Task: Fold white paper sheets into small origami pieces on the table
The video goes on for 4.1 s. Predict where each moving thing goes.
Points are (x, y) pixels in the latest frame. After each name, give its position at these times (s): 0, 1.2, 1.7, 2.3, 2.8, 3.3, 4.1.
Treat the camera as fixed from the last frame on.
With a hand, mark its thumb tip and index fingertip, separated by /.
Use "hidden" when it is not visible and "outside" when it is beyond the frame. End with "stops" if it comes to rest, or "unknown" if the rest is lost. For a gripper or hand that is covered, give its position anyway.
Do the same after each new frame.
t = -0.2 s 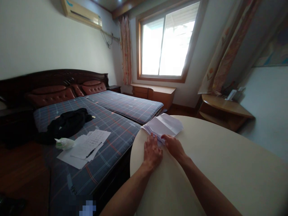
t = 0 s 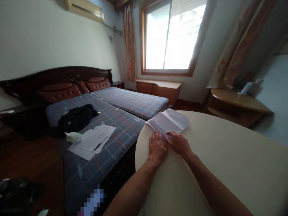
left hand: (164, 142)/(161, 133) (164, 143)/(161, 135) (167, 143)/(161, 135) (171, 144)/(161, 133) (172, 140)/(168, 132) (168, 138)/(165, 131) (198, 154)/(203, 147)
right hand: (166, 136)/(167, 135) (165, 134)/(162, 132) (162, 124)/(164, 119) (171, 120)/(172, 118) (171, 131)/(178, 127) (170, 136)/(176, 130) (226, 167)/(228, 159)

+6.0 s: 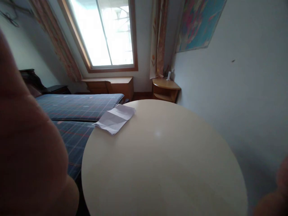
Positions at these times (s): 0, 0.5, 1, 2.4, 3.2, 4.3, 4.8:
creased white paper sheet: (115, 118) (115, 118) (115, 118) (115, 118) (117, 117) (161, 129) (157, 137)

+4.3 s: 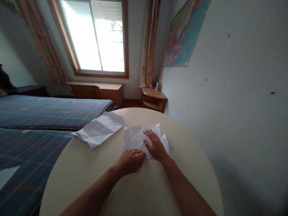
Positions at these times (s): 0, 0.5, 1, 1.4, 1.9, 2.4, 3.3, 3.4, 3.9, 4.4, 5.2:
creased white paper sheet: (144, 141) (141, 150) (145, 150) (143, 151) (142, 149) (141, 146) (142, 145) (142, 146) (140, 152) (141, 152) (142, 142)
left hand: (142, 159)/(144, 161) (136, 147)/(134, 137) (137, 148)/(137, 138) (131, 142)/(130, 135) (132, 143)/(132, 136) (136, 146)/(134, 137) (136, 146)/(132, 137) (136, 146)/(132, 137) (135, 142)/(132, 131) (131, 136)/(131, 137) (128, 133)/(127, 135)
right hand: (145, 140)/(144, 132) (146, 144)/(147, 136) (135, 141)/(135, 135) (152, 142)/(155, 134) (149, 140)/(152, 133) (140, 146)/(146, 135) (142, 149)/(147, 139) (143, 151)/(147, 139) (144, 149)/(141, 144) (150, 142)/(147, 142) (155, 136)/(154, 136)

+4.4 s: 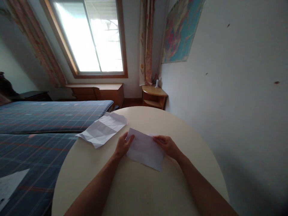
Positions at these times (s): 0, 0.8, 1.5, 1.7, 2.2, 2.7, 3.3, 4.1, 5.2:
creased white paper sheet: (145, 149) (145, 139) (147, 147) (147, 148) (147, 148) (148, 146) (148, 146) (147, 145) (146, 144)
left hand: (134, 135)/(134, 136) (130, 132)/(130, 133) (142, 146)/(142, 138) (141, 146)/(142, 138) (142, 147)/(143, 138) (143, 146)/(145, 136) (138, 142)/(138, 132) (146, 152)/(141, 138) (147, 154)/(145, 143)
right hand: (154, 139)/(150, 139) (158, 133)/(157, 133) (150, 138)/(149, 130) (146, 144)/(145, 137) (146, 146)/(146, 136) (147, 145)/(152, 135) (156, 142)/(160, 134) (156, 140)/(159, 133) (152, 143)/(153, 136)

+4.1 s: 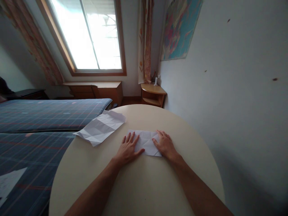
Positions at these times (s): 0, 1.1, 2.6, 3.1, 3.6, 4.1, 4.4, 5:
creased white paper sheet: (145, 143) (145, 142) (145, 146) (146, 146) (146, 134) (145, 134) (145, 135) (144, 129)
left hand: (144, 150)/(139, 136) (145, 152)/(143, 141) (141, 147)/(143, 139) (141, 146)/(142, 136) (137, 134)/(129, 124) (134, 132)/(134, 130) (136, 133)/(135, 128) (134, 134)/(135, 133)
right hand: (154, 138)/(157, 131) (151, 141)/(151, 134) (151, 140)/(150, 133) (152, 138)/(152, 133) (156, 131)/(156, 128) (156, 131)/(155, 128) (155, 132)/(155, 127) (157, 133)/(155, 132)

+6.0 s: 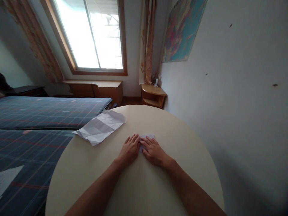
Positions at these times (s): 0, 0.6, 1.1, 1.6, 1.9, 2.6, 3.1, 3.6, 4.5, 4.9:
creased white paper sheet: (144, 142) (140, 143) (145, 142) (145, 142) (144, 142) (144, 139) (151, 135) (149, 135) (147, 135) (143, 138)
left hand: (139, 143)/(142, 137) (137, 144)/(136, 136) (143, 146)/(145, 136) (137, 144)/(136, 136) (138, 145)/(137, 136) (134, 139)/(134, 129) (127, 137)/(135, 130) (140, 148)/(143, 140) (134, 142)/(140, 138) (137, 143)/(138, 140)
right hand: (142, 149)/(139, 141) (141, 148)/(140, 138) (145, 144)/(148, 135) (152, 141)/(154, 134) (151, 141)/(152, 132) (153, 137)/(151, 130) (146, 145)/(143, 143) (148, 149)/(142, 142) (149, 145)/(143, 141) (143, 151)/(139, 148)

